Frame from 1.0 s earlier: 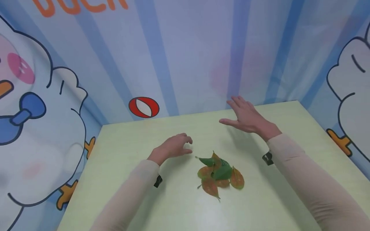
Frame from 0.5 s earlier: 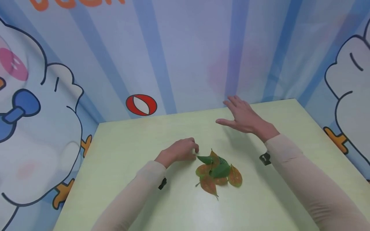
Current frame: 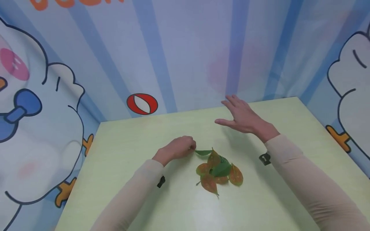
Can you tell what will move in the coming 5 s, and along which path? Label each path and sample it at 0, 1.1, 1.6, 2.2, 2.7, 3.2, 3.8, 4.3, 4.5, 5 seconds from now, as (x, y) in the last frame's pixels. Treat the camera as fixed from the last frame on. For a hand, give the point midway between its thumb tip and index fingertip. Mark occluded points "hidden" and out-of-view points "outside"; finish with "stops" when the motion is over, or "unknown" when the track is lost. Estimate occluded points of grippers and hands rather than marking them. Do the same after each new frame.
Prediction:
small green leaf: (203, 153) (168, 143) (165, 138) (159, 132) (157, 132) (158, 135) (163, 142) stops
left hand: (193, 148) (165, 133) (162, 132) (160, 123) (162, 125) (165, 129) (168, 135) (167, 133) stops

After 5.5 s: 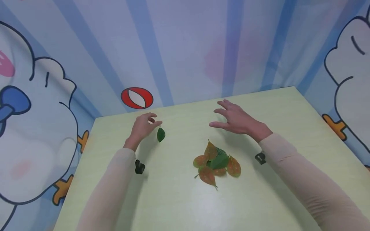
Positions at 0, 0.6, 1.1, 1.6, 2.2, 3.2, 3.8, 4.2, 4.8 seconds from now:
green leaf: (219, 162) (219, 162) (219, 162) (219, 162) (218, 160) (190, 139) (179, 136) (179, 133) (176, 128)
green leaf: hidden hidden hidden hidden hidden (221, 155) (221, 154) (222, 143) (220, 138)
green leaf: hidden hidden hidden hidden hidden (223, 157) (223, 156) (226, 147) (224, 143)
left hand: (162, 119) (184, 119) (203, 135) (221, 153) (221, 155) (191, 137) (181, 134) (180, 131) (175, 125)
right hand: (211, 118) (213, 120) (219, 120) (226, 119) (225, 122) (217, 146) (215, 147) (218, 137) (216, 131)

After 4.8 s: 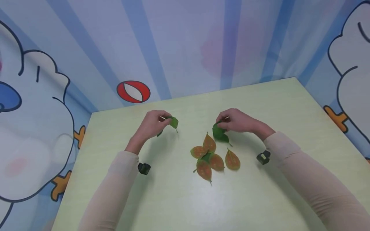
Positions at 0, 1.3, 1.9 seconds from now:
green leaf: (219, 132) (215, 122) (210, 115)
left hand: (173, 119) (173, 136) (173, 133)
right hand: (214, 125) (214, 117) (215, 117)

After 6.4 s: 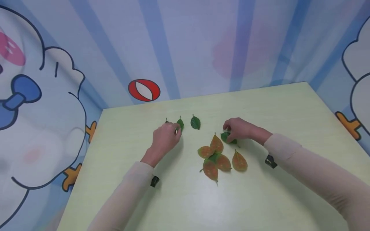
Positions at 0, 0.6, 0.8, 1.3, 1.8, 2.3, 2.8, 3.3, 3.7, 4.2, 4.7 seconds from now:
green leaf: (228, 137) (231, 137) (233, 135) (237, 131) (237, 129) (234, 132) (225, 121) (216, 116) (213, 120) (208, 120) (207, 120)
left hand: (180, 128) (183, 131) (189, 136) (204, 154) (211, 155) (213, 155) (212, 155) (210, 156) (211, 157) (209, 155) (207, 156)
right hand: (222, 133) (223, 134) (226, 131) (229, 126) (229, 125) (229, 126) (225, 118) (218, 115) (218, 119) (212, 121) (212, 122)

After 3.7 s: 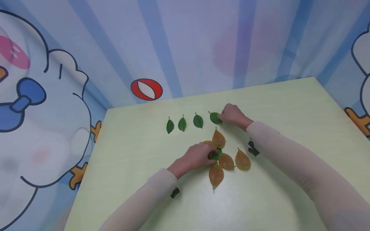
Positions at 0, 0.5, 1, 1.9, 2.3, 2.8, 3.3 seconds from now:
green leaf: (217, 154) (214, 153) (215, 153) (215, 154) (215, 153) (211, 152) (209, 148)
left hand: (214, 155) (212, 153) (210, 154) (209, 154) (208, 150) (207, 148) (206, 144)

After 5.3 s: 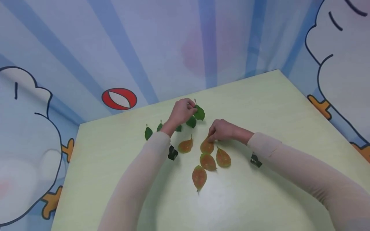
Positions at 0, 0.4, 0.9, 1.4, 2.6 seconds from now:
green leaf: (199, 113) (201, 114) (205, 118) stops
left hand: (195, 109) (199, 109) (201, 114) (201, 114) (196, 121)

